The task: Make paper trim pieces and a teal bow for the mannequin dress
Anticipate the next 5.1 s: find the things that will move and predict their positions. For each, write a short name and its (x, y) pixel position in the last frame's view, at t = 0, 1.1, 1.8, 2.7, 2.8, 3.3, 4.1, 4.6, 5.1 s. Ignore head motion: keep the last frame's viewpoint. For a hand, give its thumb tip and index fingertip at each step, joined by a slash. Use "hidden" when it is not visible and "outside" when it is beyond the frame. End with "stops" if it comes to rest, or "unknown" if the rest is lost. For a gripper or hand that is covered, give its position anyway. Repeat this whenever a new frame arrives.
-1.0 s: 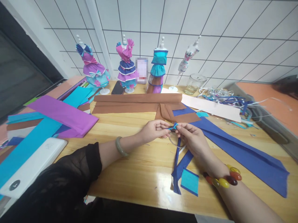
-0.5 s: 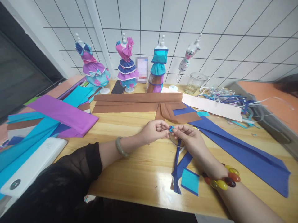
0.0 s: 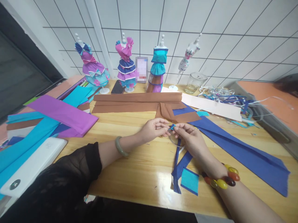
left hand: (171, 130)/(169, 125) (172, 134)/(170, 130) (170, 133)/(169, 132) (168, 122)/(168, 123) (169, 125)/(168, 123) (169, 127)/(167, 125) (168, 125)/(166, 121) (170, 131)/(167, 120) (168, 127)/(167, 119)
right hand: (174, 128)/(174, 130) (171, 130)/(172, 135) (172, 130)/(173, 133) (176, 126)/(176, 132) (177, 126)/(176, 132) (180, 123)/(176, 131) (172, 130)/(172, 129) (171, 130)/(171, 131) (175, 128)/(174, 130)

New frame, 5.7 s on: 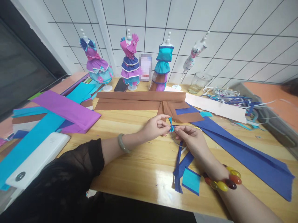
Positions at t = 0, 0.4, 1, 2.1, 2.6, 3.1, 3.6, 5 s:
yellow-handled snips: (197, 128) (197, 128) (197, 128) (197, 128) (197, 128) (197, 128) (197, 128) (184, 128)
left hand: (172, 128)/(171, 118) (172, 129)/(170, 116) (172, 129)/(170, 116) (171, 130)/(170, 116) (170, 129)/(170, 115) (172, 127)/(171, 116) (172, 131)/(171, 116) (171, 123)/(169, 125)
right hand: (174, 128)/(175, 131) (174, 129)/(174, 132) (173, 129)/(173, 131) (173, 130)/(172, 132) (174, 129)/(174, 133) (175, 128)/(175, 132) (174, 129)/(173, 130) (189, 130)/(184, 126)

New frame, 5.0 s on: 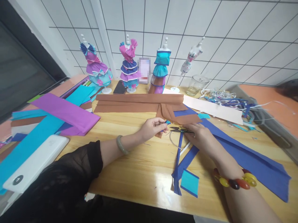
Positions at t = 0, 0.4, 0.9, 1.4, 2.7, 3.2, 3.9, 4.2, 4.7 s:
small teal pleated paper bow: (167, 124) (167, 123) (166, 124) (167, 127) (169, 128) (168, 129) (172, 130) (171, 134) (170, 136)
yellow-handled snips: (183, 130) (184, 124) (178, 127) (174, 128) (175, 129) (180, 127) hidden hidden hidden
left hand: (169, 125)/(167, 127) (168, 125)/(166, 127) (169, 124)/(168, 126) (171, 128)/(170, 129) (171, 129)/(171, 130) (172, 131)/(169, 129) (173, 137)/(172, 131) (173, 134)/(174, 134) (173, 133)/(170, 133)
right hand: (187, 132)/(182, 128) (189, 127)/(186, 128) (179, 129)/(176, 132) (175, 131)/(173, 134) (176, 132)/(174, 136) (183, 129)/(183, 131) (176, 132)/(174, 134) stops

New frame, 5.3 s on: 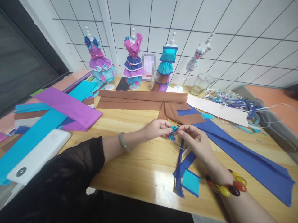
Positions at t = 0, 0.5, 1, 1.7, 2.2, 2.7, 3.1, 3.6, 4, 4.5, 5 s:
small teal pleated paper bow: (173, 133) (173, 131) (173, 130) (177, 129) (177, 129) (178, 131) (179, 130) (176, 130) (172, 130) (171, 127) (172, 127)
left hand: (176, 131)/(172, 130) (175, 129)/(171, 128) (175, 129)/(171, 128) (175, 129)/(173, 125) (175, 129)/(172, 126) (174, 131)/(173, 125) (175, 134)/(175, 125) (174, 132)/(174, 123) (174, 133)/(174, 123) (172, 130)/(172, 121) (173, 129)/(172, 121)
right hand: (179, 131)/(179, 131) (178, 132)/(179, 132) (173, 135)/(174, 137) (179, 132)/(180, 135) (180, 131)/(181, 136) (177, 131)/(180, 137) (176, 133)/(175, 135) (183, 127)/(182, 134) (177, 130)/(175, 130) (177, 130)/(176, 131) (176, 131)/(176, 133)

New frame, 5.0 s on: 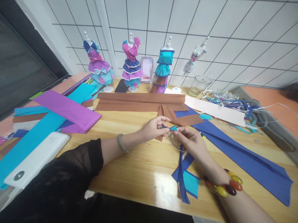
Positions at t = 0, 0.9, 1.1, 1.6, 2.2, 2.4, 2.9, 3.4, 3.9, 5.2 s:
left hand: (171, 130)/(170, 122) (172, 132)/(171, 124) (172, 135)/(172, 126) (172, 134)/(171, 124) (174, 132)/(173, 132) (173, 133)/(172, 132) (173, 132)/(173, 132) (173, 130)/(172, 131) (173, 131)/(172, 133) (168, 120)/(172, 131)
right hand: (174, 132)/(174, 134) (175, 131)/(174, 130) (174, 132)/(174, 132) (175, 130)/(175, 131) (175, 131)/(175, 131) (175, 131)/(175, 131) (176, 130)/(176, 129) (176, 130)/(176, 129) (178, 128)/(175, 128) (174, 132)/(174, 132)

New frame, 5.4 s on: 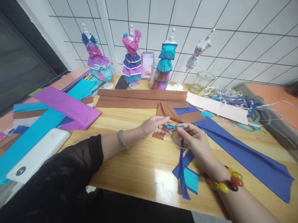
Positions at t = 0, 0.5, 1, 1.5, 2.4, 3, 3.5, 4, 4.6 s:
left hand: (170, 119)/(173, 124) (173, 127)/(170, 126) (174, 126)/(169, 127) (174, 130)/(172, 128) (176, 132)/(175, 122) (173, 129)/(173, 119) (173, 130)/(174, 119) (172, 130)/(172, 118) (173, 133)/(173, 119)
right hand: (177, 128)/(176, 129) (177, 128)/(174, 126) (173, 132)/(172, 129) (174, 129)/(174, 130) (176, 128)/(176, 130) (182, 124)/(176, 121) (175, 128)/(176, 133) (176, 127)/(177, 134) (173, 129)/(172, 134)

